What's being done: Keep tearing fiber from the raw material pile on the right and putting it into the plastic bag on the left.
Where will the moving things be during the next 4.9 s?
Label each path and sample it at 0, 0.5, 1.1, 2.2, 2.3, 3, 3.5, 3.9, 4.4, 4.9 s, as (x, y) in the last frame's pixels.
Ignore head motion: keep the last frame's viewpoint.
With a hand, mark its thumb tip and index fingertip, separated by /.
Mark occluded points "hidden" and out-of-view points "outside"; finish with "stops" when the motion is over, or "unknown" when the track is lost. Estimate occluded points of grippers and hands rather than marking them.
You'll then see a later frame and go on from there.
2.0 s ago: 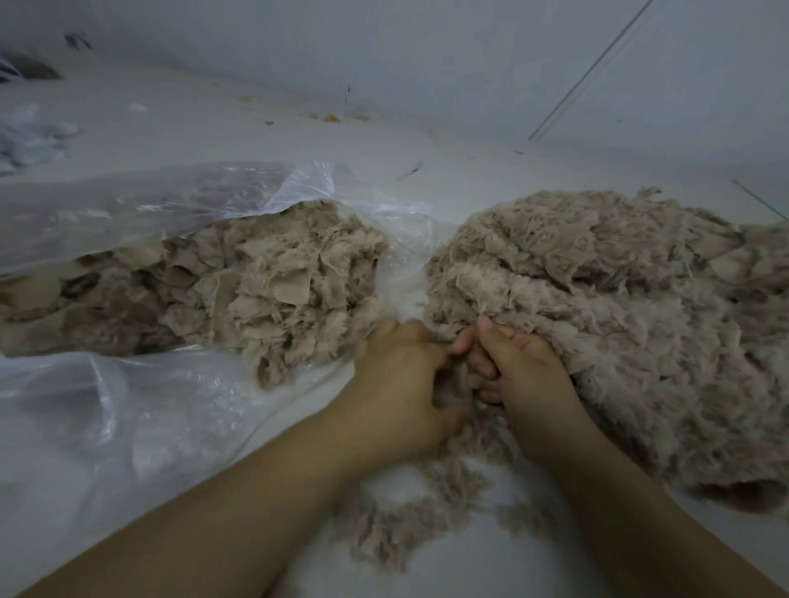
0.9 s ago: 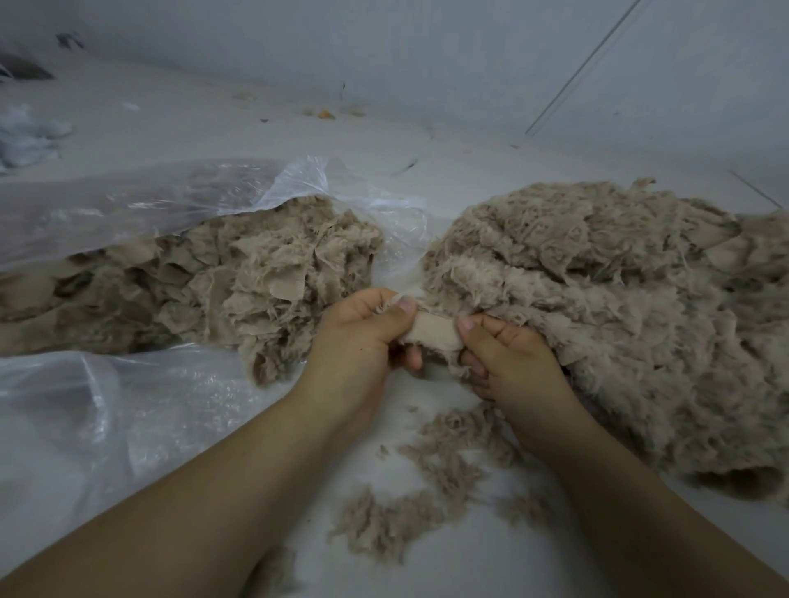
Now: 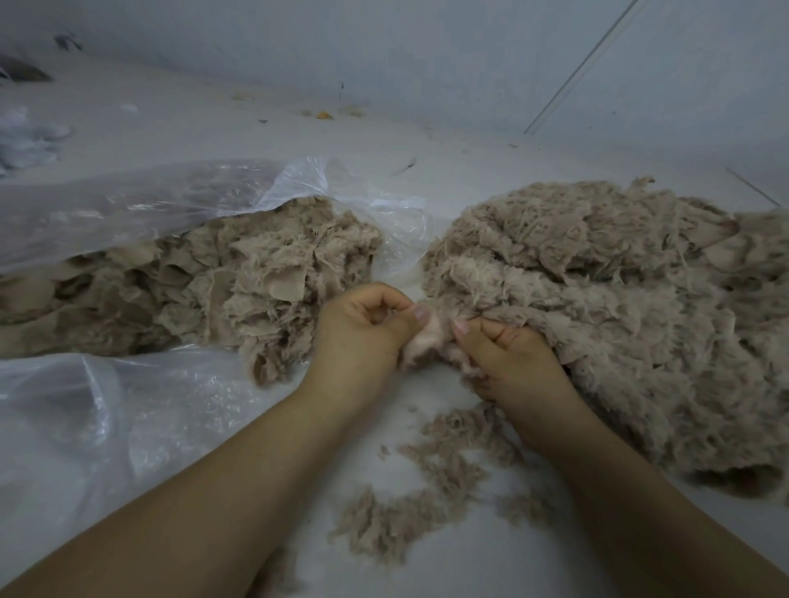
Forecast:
beige fiber scrap: (432, 339) (433, 357) (429, 341) (439, 350) (437, 347) (348, 299) (289, 266) stops
beige fiber scrap: hidden hidden hidden hidden hidden (415, 338) (430, 335) (435, 323) (450, 326) (427, 308)
left hand: (421, 305)/(417, 318) (443, 309)/(439, 336) (407, 310)/(400, 335) (426, 321)/(428, 341) (419, 316)/(425, 337) (288, 280)/(279, 273) (413, 331)/(412, 340) (407, 305)/(415, 314) (447, 320)/(436, 327) (414, 298)/(411, 307)
right hand: (452, 321)/(441, 352) (446, 333)/(449, 360) (457, 327)/(458, 352) (451, 331)/(467, 361) (453, 330)/(461, 354) (459, 324)/(439, 338) (456, 327)/(433, 318) (454, 320)/(454, 347) stops

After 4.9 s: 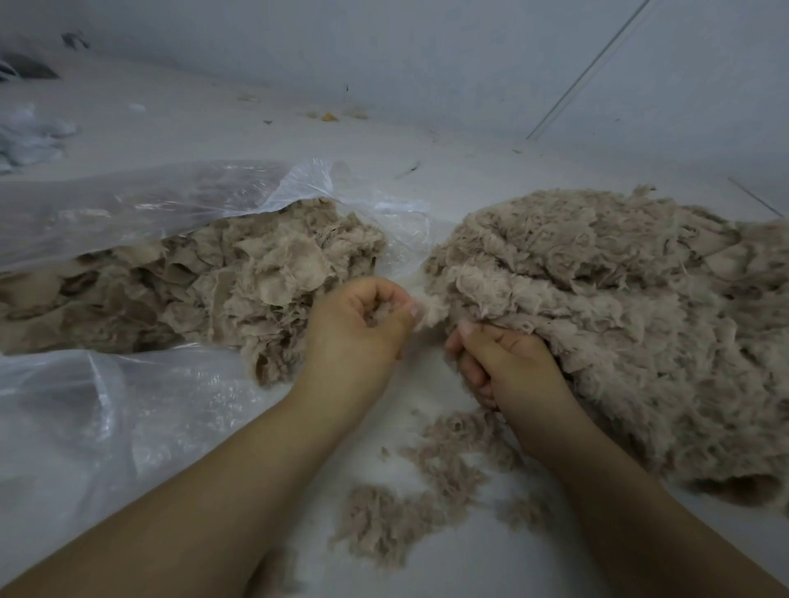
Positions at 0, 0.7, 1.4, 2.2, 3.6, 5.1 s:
beige fiber scrap: (430, 311) (447, 367) (434, 355) (446, 353) (455, 356) hidden
left hand: (417, 301)/(414, 310) (436, 338)/(436, 348) (413, 301)/(419, 342) (439, 321)/(436, 350) (446, 363)/(430, 377) (464, 304)/(497, 259)
right hand: (462, 320)/(452, 353) (447, 339)/(451, 365) (457, 335)/(447, 353) (447, 336)/(436, 350) (451, 333)/(461, 367) (477, 308)/(459, 363)

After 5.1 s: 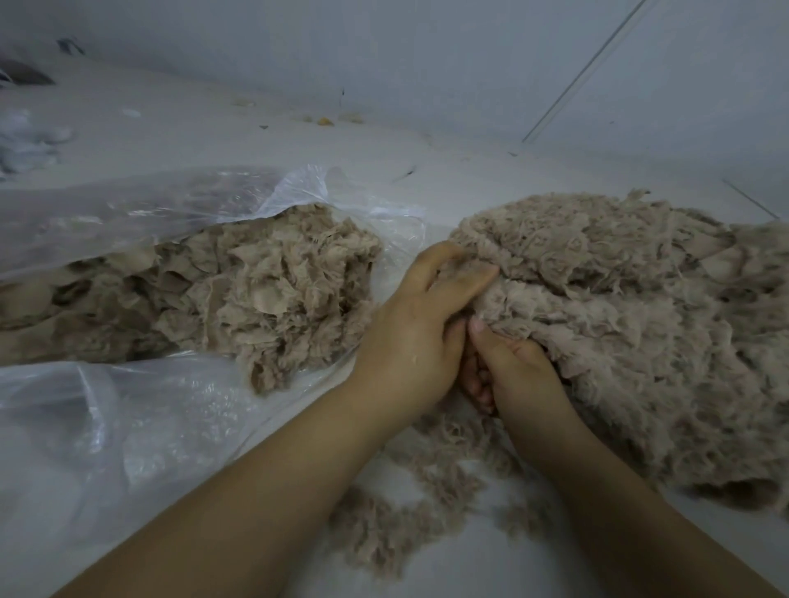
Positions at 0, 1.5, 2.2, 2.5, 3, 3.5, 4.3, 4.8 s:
beige fiber scrap: hidden (468, 337) (471, 335) (467, 385) (463, 331) (455, 360) (462, 390) (444, 386)
left hand: (460, 310)/(493, 265) (476, 350)/(460, 360) (454, 340)/(438, 363) (466, 375)/(445, 397) (395, 328)/(384, 343) (465, 353)/(456, 354) (456, 351)/(437, 369) (436, 332)/(434, 349)
right hand: (473, 314)/(456, 369) (472, 320)/(469, 353) (483, 308)/(488, 357) (467, 333)/(465, 353) (481, 314)/(495, 362) (460, 333)/(446, 363) (457, 333)/(436, 375) (440, 366)/(430, 371)

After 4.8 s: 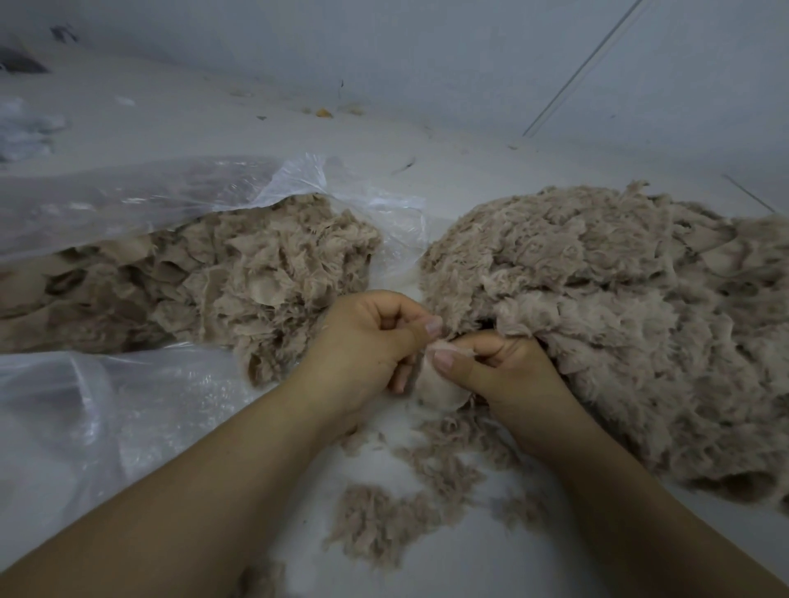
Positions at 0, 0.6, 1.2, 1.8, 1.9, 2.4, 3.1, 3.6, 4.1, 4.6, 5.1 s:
beige fiber scrap: (443, 377) (455, 368) (450, 374) (446, 373) (444, 375) (450, 394) (416, 319) (283, 236) hidden hidden hidden
beige fiber scrap: hidden hidden hidden hidden hidden hidden hidden hidden hidden (456, 306) (449, 323)
left hand: (435, 324)/(433, 341) (459, 382)/(425, 395) (454, 358)/(426, 387) (449, 403)/(411, 400) (425, 427)/(391, 425) (453, 390)/(431, 388) (397, 314)/(389, 317) (304, 283)/(311, 290) (333, 293)/(322, 305) (452, 313)/(444, 307) (439, 321)/(420, 346)
right hand: (439, 357)/(429, 362) (453, 321)/(427, 348) (453, 337)/(435, 348) (453, 331)/(435, 347) (455, 327)/(437, 341) (448, 343)/(441, 348) (450, 337)/(445, 360) (445, 344)/(435, 351) (476, 320)/(442, 353) (474, 319)/(453, 346) (474, 317)/(445, 299)

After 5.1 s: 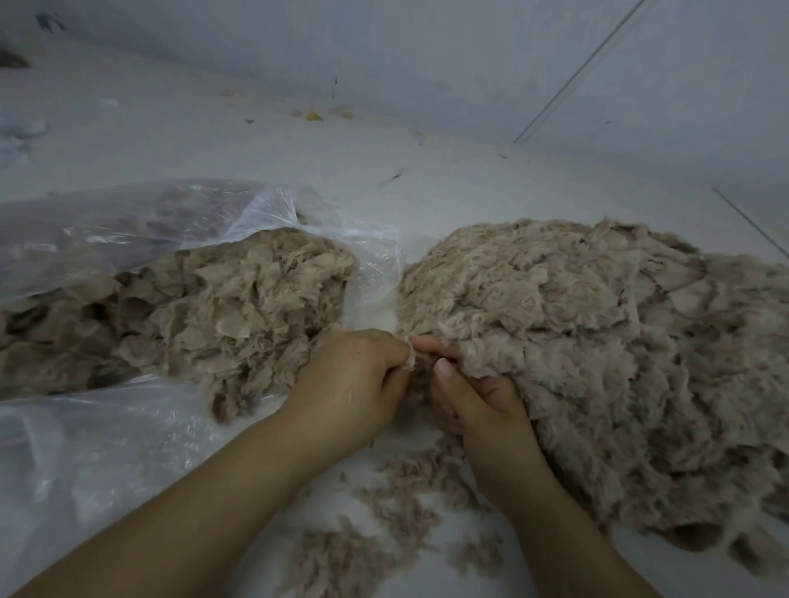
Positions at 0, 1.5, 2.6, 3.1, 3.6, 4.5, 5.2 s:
beige fiber scrap: (413, 366) (402, 376) (409, 382) (327, 292) (282, 277) (293, 264) hidden
left hand: (404, 362)/(385, 388) (392, 331)/(396, 372) (394, 345)/(395, 366) (297, 276)/(312, 270) (305, 340)/(302, 343) (301, 337)/(301, 340) (418, 360)/(411, 375)
right hand: (437, 363)/(410, 343) (416, 379)/(420, 397) (411, 380)/(401, 398) (407, 382)/(399, 402) (411, 381)/(399, 397) (435, 357)/(406, 397) (468, 345)/(422, 386)

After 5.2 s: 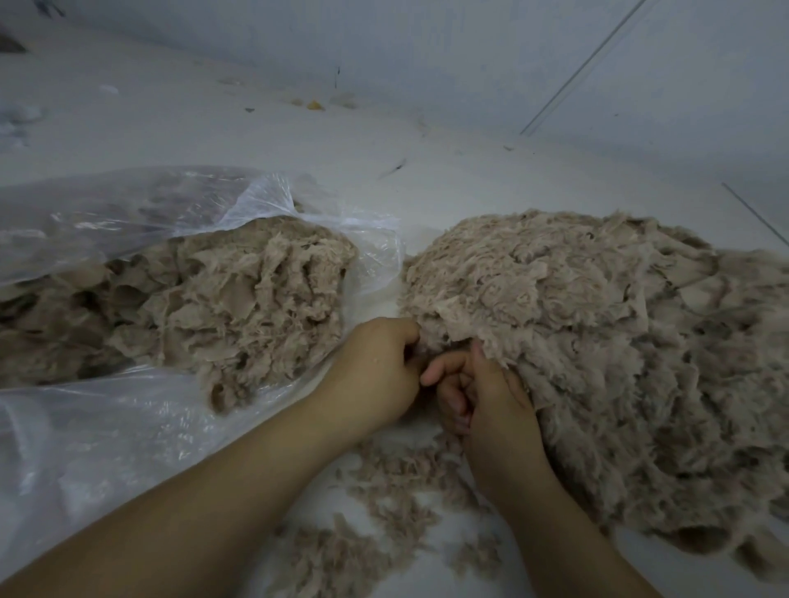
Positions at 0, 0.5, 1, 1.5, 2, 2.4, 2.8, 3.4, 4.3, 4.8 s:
beige fiber scrap: (432, 334) (425, 354) (421, 353) (416, 344) (426, 382) (418, 392) (402, 374) (443, 379) (413, 397) (417, 382)
left hand: (417, 354)/(411, 370) (407, 355)/(398, 377) (423, 345)/(423, 360) (401, 347)/(427, 344) (434, 400)/(444, 370) (407, 353)/(415, 347) (392, 338)/(382, 354) (428, 379)/(425, 373) (385, 446)/(365, 446) (423, 392)/(407, 374)
right hand: (469, 340)/(421, 381) (470, 343)/(454, 405) (470, 338)/(435, 396) (435, 354)/(435, 384) (438, 346)/(442, 394) (444, 352)/(424, 365) (425, 372)/(411, 354) (420, 386)/(420, 368) (418, 364)/(405, 380) (407, 387)/(422, 402)

